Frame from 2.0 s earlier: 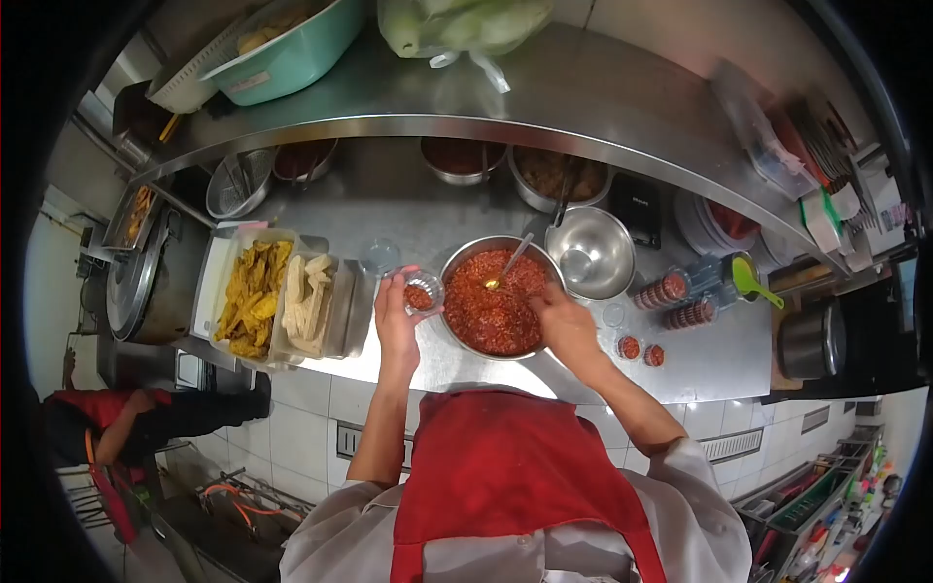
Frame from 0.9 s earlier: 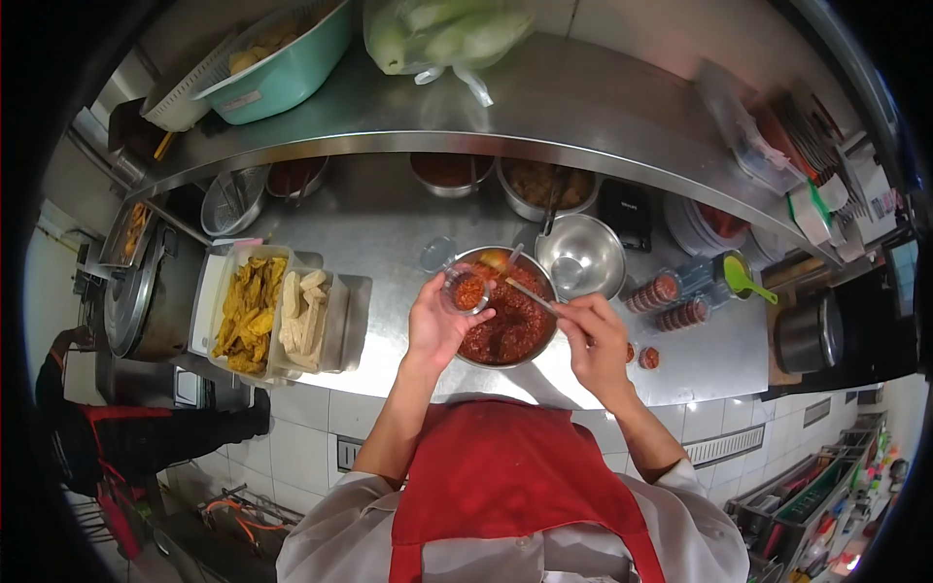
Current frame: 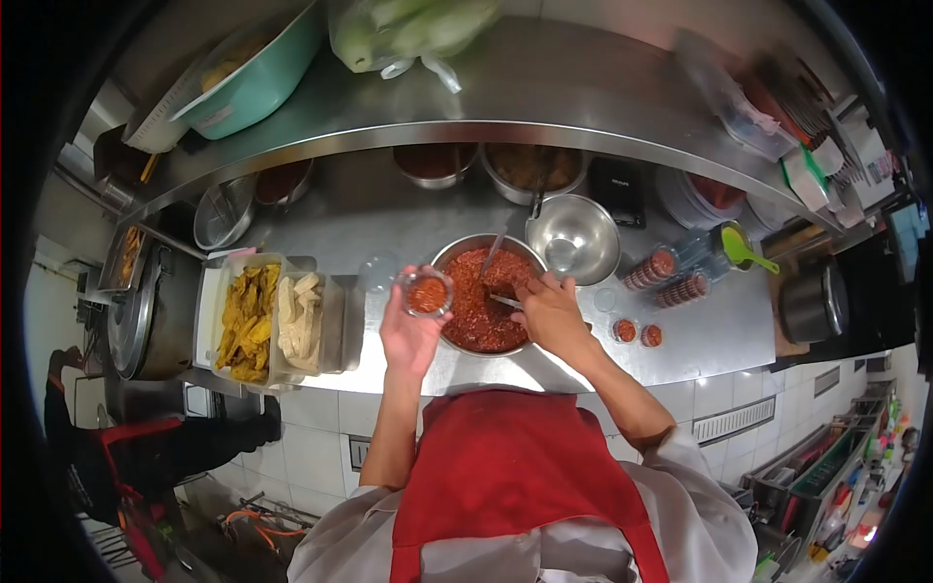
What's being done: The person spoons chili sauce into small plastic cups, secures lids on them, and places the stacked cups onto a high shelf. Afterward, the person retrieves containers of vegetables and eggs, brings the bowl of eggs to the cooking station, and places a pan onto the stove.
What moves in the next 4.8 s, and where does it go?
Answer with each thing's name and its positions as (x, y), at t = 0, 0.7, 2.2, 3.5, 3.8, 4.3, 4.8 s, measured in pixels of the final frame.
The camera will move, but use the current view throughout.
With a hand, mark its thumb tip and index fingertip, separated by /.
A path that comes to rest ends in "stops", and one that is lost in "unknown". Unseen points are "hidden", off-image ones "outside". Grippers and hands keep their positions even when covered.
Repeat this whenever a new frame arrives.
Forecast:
metal spoon: (503, 300) (502, 287) (514, 275) (526, 312) stops
small clear plastic sauce cup with lid: hidden hidden hidden (424, 287) (369, 304) (378, 296) (396, 310)
left hand: (393, 289)/(414, 269) (395, 289)/(412, 272) (397, 279)/(415, 265) (392, 272)/(410, 262) (334, 300)/(346, 285) (346, 293)/(359, 277) (373, 292)/(380, 291)
right hand: (525, 320)/(523, 298) (531, 312)/(533, 308) (538, 303)/(542, 298) (617, 194)/(621, 174) (621, 176)/(623, 163) (635, 173)/(636, 159) (624, 178)/(623, 161)

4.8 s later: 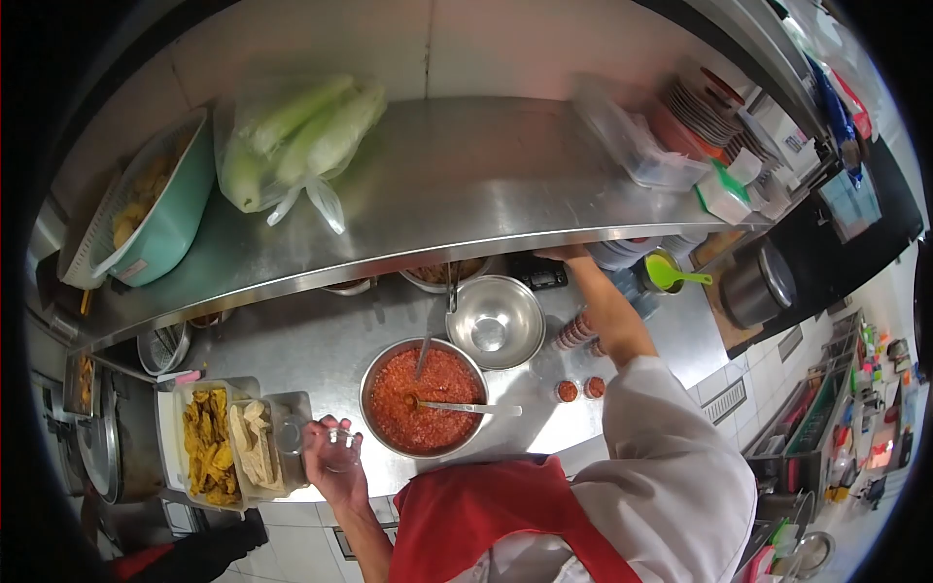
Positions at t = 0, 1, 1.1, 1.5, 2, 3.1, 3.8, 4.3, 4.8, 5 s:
metal spoon: (464, 407) (464, 407) (464, 407) (464, 407) (464, 407) (464, 407) (464, 407) (464, 407) (440, 408) (423, 406)
small clear plastic sauce cup with lid: hidden (551, 439) (544, 437) (534, 433) (543, 435) (530, 435) (642, 331) (632, 327) stops
small clear plastic sauce cup with lid: (338, 447) (526, 445) (524, 446) (520, 443) (534, 460) (521, 457) (548, 497) (541, 523) (391, 527) (366, 500)
left hand: (314, 436)/(320, 432) (537, 446)/(534, 443) (540, 447)/(533, 443) (538, 443)/(528, 442) (545, 439)/(543, 441) (534, 447)/(528, 446) (547, 471)/(546, 472) (525, 509)/(546, 508) (362, 524)/(383, 508) (335, 495)/(351, 482)
right hand: (536, 246)/(532, 228) (559, 462)/(548, 433) (555, 458)/(543, 427) (551, 433)/(545, 420) (554, 424)/(551, 424) (547, 431)/(540, 432) (672, 337)/(666, 341) (690, 345)/(685, 341) (477, 411)/(472, 406) (453, 416)/(458, 418)

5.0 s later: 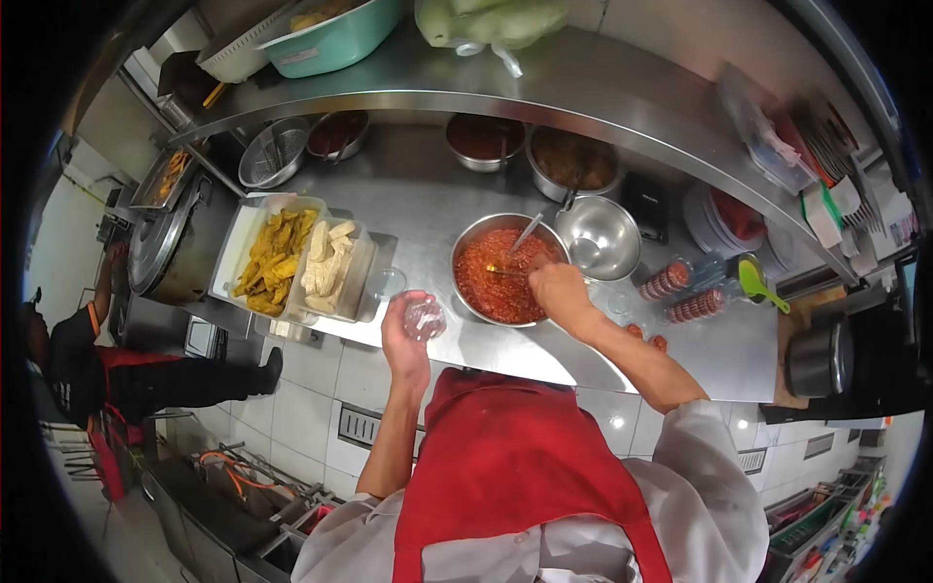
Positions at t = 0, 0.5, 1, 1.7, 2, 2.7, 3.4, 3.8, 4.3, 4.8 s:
metal spoon: (512, 271) (536, 260) (526, 252) (531, 269) (526, 256) (515, 260) (544, 260) (544, 297) stops
small clear plastic sauce cup with lid: (424, 319) (443, 260) (486, 235) (428, 246) (465, 237) (470, 234) (460, 231) (485, 239) (533, 248) hidden
left hand: (397, 301)/(419, 296) (429, 240)/(443, 239) (458, 207)/(487, 214) (403, 226)/(424, 226) (439, 214)/(464, 217) (443, 210)/(471, 211) (425, 212)/(452, 210) (459, 211)/(486, 218) (516, 226)/(531, 229) (432, 220)/(468, 234)
right hand: (537, 286)/(540, 291) (559, 274)/(560, 279) (554, 271)/(551, 261) (548, 276)/(546, 276) (556, 273)/(550, 259) (547, 279)/(541, 267) (562, 277)/(561, 269) (507, 281)/(531, 230) (535, 270)/(554, 237) (646, 194)/(661, 173)

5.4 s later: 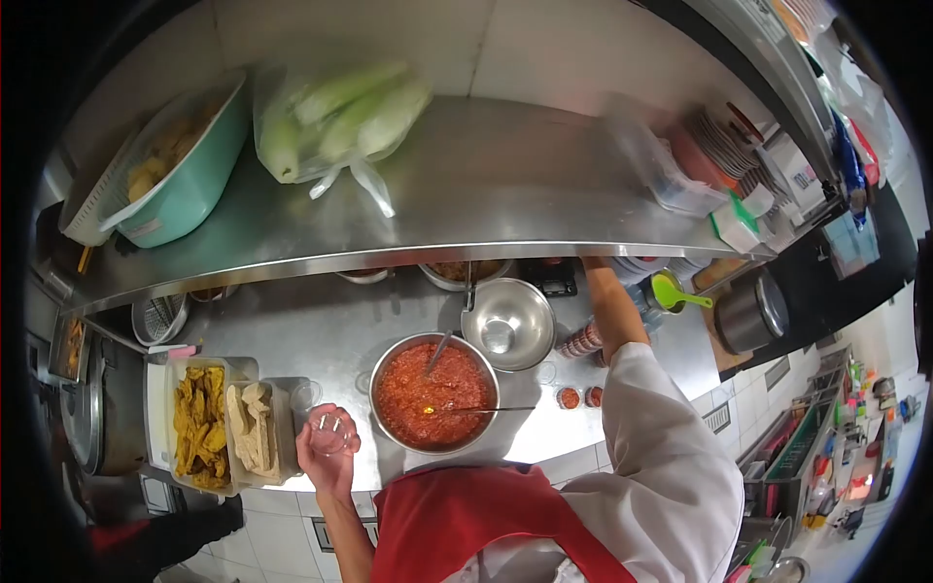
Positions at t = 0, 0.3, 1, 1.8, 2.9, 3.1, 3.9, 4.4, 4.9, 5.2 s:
small clear plastic sauce cup with lid: (639, 339) (639, 339) (639, 339) (639, 339) (639, 339) (639, 339) (639, 339) (639, 339) (654, 373) (635, 392)
small clear plastic sauce cup with lid: hidden hidden (566, 321) (538, 436) (529, 439) (532, 440) (526, 431) stops
small clear plastic sauce cup with lid: (329, 433) (332, 435) (397, 430) (518, 437) (521, 457) (522, 457) (519, 462) (535, 482) (531, 484) (528, 479)
left hand: (301, 422)/(327, 408) (313, 425)/(329, 410) (397, 409)/(408, 407) (530, 441)/(524, 434) (541, 444)/(531, 443) (542, 444)/(533, 444) (528, 447)/(523, 446) (543, 465)/(540, 466) (539, 467)/(537, 469) (534, 464)/(531, 464)
right hand: (559, 237)/(569, 223) (549, 237)/(559, 223) (569, 344)/(559, 303) (551, 453)/(551, 427) (547, 430)/(542, 429) (556, 440)/(555, 436) (607, 414)/(631, 393) (644, 381)/(681, 356) (657, 380)/(681, 356) (639, 401)/(659, 384)

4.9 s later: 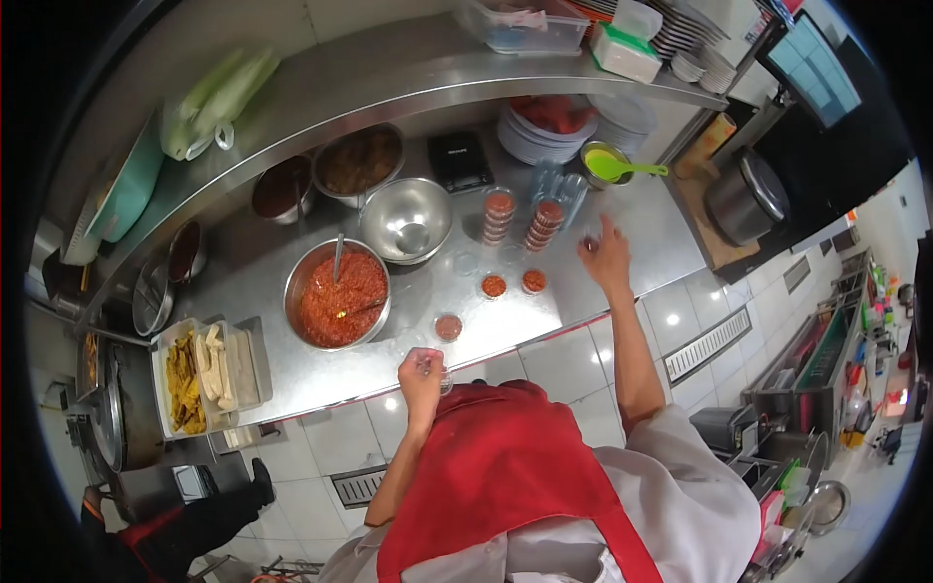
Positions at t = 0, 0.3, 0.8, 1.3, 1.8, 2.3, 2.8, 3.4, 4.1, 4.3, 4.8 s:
metal spoon: (364, 308) (364, 308) (364, 308) (364, 308) (350, 306) (354, 308) (334, 282) (322, 274) (342, 281) (311, 282) (315, 277)
small clear plastic sauce cup with lid: (590, 245) (576, 271) stops
small clear plastic sauce cup with lid: (434, 375) (437, 371) (436, 373) (420, 391) (330, 400) (264, 369) (281, 307) (283, 282) (267, 310) (277, 296) (278, 283)
left hand: (439, 353)/(439, 357) (441, 353)/(439, 355) (438, 353)/(440, 355) (412, 374)/(421, 377) (310, 389)/(328, 383) (248, 356)/(262, 351) (262, 291)/(279, 289) (254, 270)/(279, 263) (241, 298)/(264, 293) (248, 282)/(273, 279) (246, 270)/(273, 266)
right hand: (582, 246)/(604, 213) (564, 273)/(585, 250) (514, 307)/(523, 282) (482, 324)/(483, 300) (364, 305)/(362, 296) (360, 301)/(362, 294) (346, 289)/(352, 285) (333, 294)/(335, 292) (354, 287)/(361, 283) (326, 289)/(329, 286) (327, 289)/(330, 287)

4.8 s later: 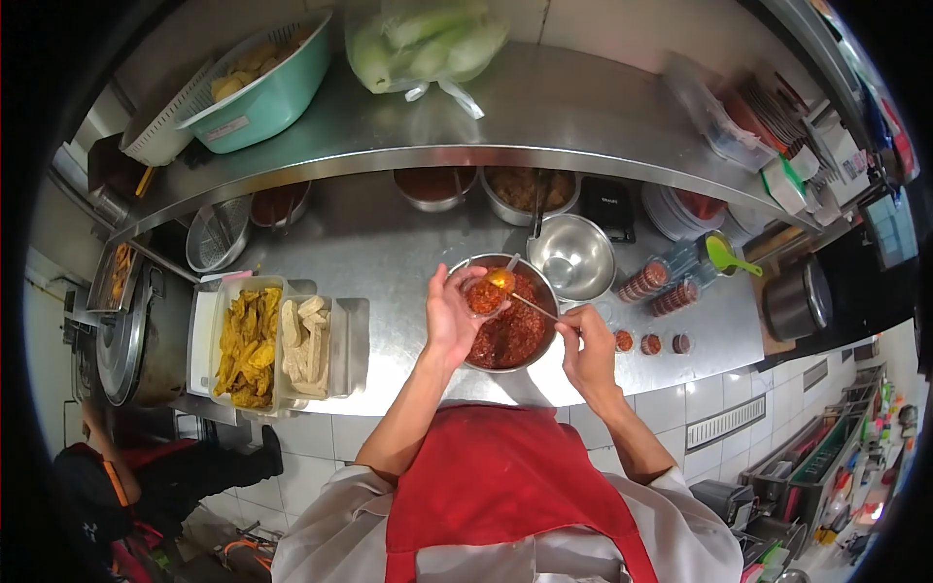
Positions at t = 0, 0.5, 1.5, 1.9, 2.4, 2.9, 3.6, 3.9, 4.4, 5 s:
metal spoon: (526, 302) (541, 325) hidden hidden hidden hidden hidden hidden hidden hidden
small clear plastic sauce cup with lid: (484, 296) (478, 312) (742, 382) (755, 376) (778, 364) (764, 344) (740, 339) stops
left hand: (441, 266)/(480, 273) (440, 279)/(476, 296) (743, 373)/(745, 370) (758, 366)/(756, 364) (780, 352)/(779, 354) (769, 338)/(766, 335) (735, 337)/(736, 330) (728, 338)/(726, 333) (731, 344)/(731, 334) (735, 340)/(734, 335)
right hand: (559, 325)/(566, 325) (550, 324)/(554, 321) (823, 339)/(831, 329) (885, 231)/(893, 229) (907, 260)/(912, 259) (769, 346)/(765, 345) (749, 342)/(751, 337) stops

